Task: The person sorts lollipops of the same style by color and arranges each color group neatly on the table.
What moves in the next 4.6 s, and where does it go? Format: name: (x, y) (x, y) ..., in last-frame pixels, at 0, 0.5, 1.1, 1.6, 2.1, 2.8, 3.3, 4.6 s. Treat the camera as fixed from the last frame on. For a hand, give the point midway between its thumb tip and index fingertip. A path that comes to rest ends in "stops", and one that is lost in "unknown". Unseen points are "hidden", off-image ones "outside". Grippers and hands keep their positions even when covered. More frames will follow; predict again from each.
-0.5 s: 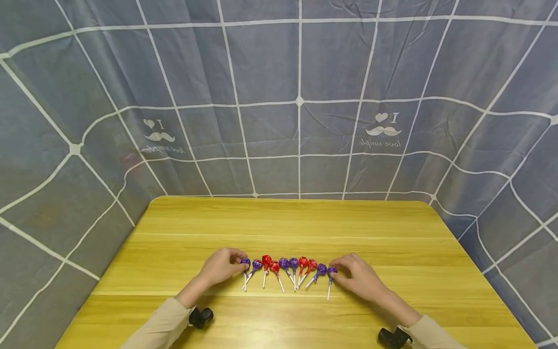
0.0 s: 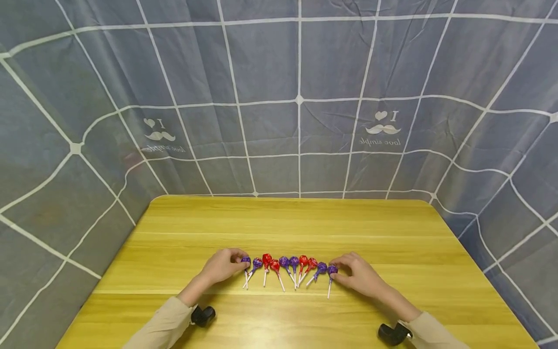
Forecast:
purple lollipop: (246, 263) (245, 263) (241, 260) (237, 253) (237, 244) (239, 228) (244, 219) (267, 201)
purple lollipop: (332, 272) (333, 271) (336, 270) (336, 270) (337, 252) (318, 233) (303, 220) (283, 201)
left hand: (245, 262) (245, 262) (239, 259) (237, 252) (236, 242) (237, 226) (242, 217) (265, 200)
right hand: (327, 272) (327, 271) (330, 270) (333, 269) (333, 250) (315, 232) (300, 218) (280, 199)

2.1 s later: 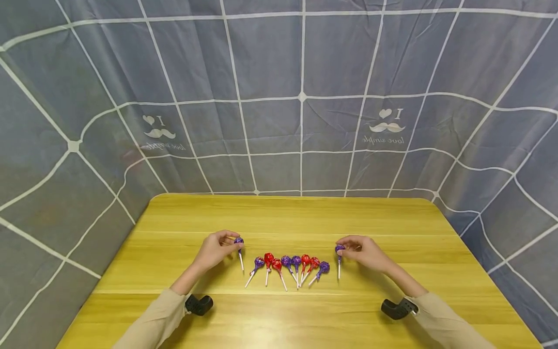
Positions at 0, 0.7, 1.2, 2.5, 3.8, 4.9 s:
purple lollipop: (239, 243) (241, 227) (245, 217) (268, 200) (271, 201) (273, 202)
purple lollipop: (339, 251) (321, 232) (305, 219) (285, 199) (281, 201) (280, 203)
left hand: (238, 242) (239, 225) (243, 216) (266, 198) (270, 201) (271, 201)
right hand: (336, 249) (317, 231) (302, 217) (282, 197) (277, 201) (278, 202)

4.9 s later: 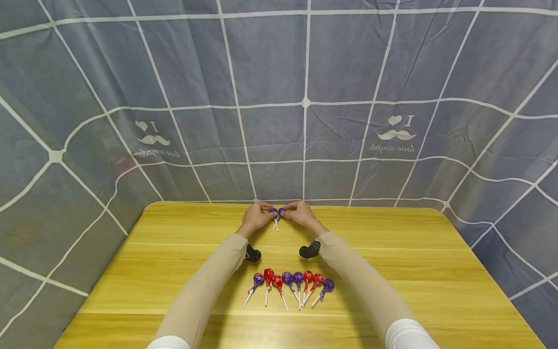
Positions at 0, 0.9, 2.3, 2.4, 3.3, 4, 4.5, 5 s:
left hand: (272, 211) (271, 212) (255, 220) (255, 223) (260, 252) (267, 270) (268, 274) (268, 275)
right hand: (280, 212) (281, 212) (300, 223) (302, 225) (315, 254) (318, 275) (316, 277) (316, 282)

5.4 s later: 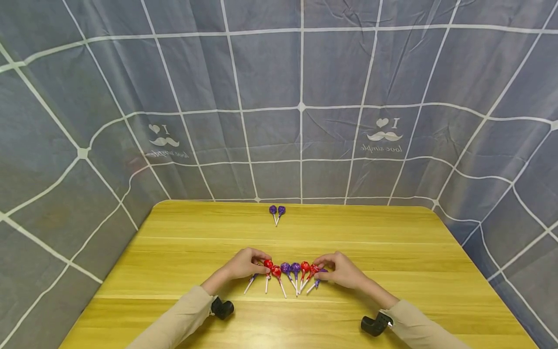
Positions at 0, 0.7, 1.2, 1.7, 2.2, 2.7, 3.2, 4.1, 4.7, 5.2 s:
red lollipop: (268, 264) (268, 265) (268, 264) (268, 263) (266, 260) (266, 255) (266, 240) (268, 227) stops
red lollipop: (313, 269) (313, 269) (315, 269) (316, 266) (316, 260) (312, 251) (306, 239) (292, 227) (285, 227) (282, 228)
left hand: (267, 265) (267, 267) (268, 267) (267, 266) (266, 263) (265, 255) (265, 240) (266, 226) (268, 228) (270, 228)
right hand: (310, 272) (310, 272) (311, 272) (312, 268) (312, 261) (309, 251) (303, 239) (289, 227) (283, 227) (279, 229)

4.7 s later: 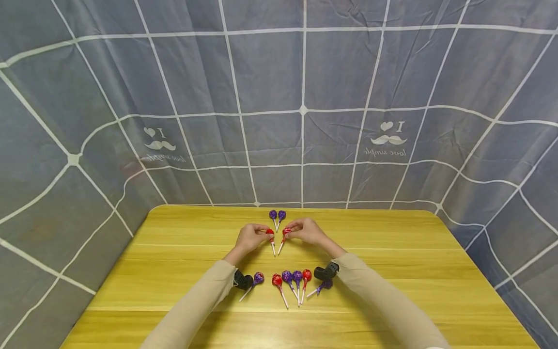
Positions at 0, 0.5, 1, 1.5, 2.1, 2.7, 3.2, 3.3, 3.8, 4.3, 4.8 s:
left hand: (268, 234) (270, 234) (271, 234) (270, 234) (270, 236) (266, 238) (261, 240) (261, 241) (256, 258) (254, 278) (257, 280)
right hand: (283, 233) (279, 235) (279, 235) (279, 235) (280, 237) (285, 237) (291, 239) (294, 240) (311, 251) (324, 269) (326, 278)

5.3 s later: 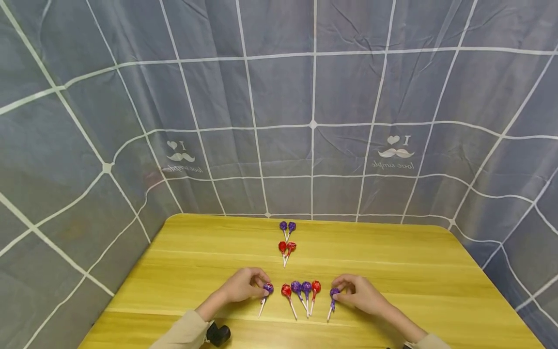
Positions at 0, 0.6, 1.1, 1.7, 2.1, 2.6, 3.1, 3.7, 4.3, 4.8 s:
purple lollipop: (269, 291) (268, 289) (269, 289) (270, 286) (271, 281) (276, 273) (286, 259) (294, 246) (297, 236) (304, 234)
purple lollipop: (335, 295) (335, 297) (334, 296) (335, 294) (335, 292) (337, 282) (336, 266) (332, 249) (325, 237) (324, 232)
left hand: (266, 291) (270, 290) (270, 290) (270, 288) (271, 281) (277, 271) (286, 259) (294, 245) (296, 233) (304, 231)
right hand: (329, 292) (329, 295) (329, 295) (330, 294) (330, 293) (331, 282) (331, 267) (327, 250) (322, 238) (321, 233)

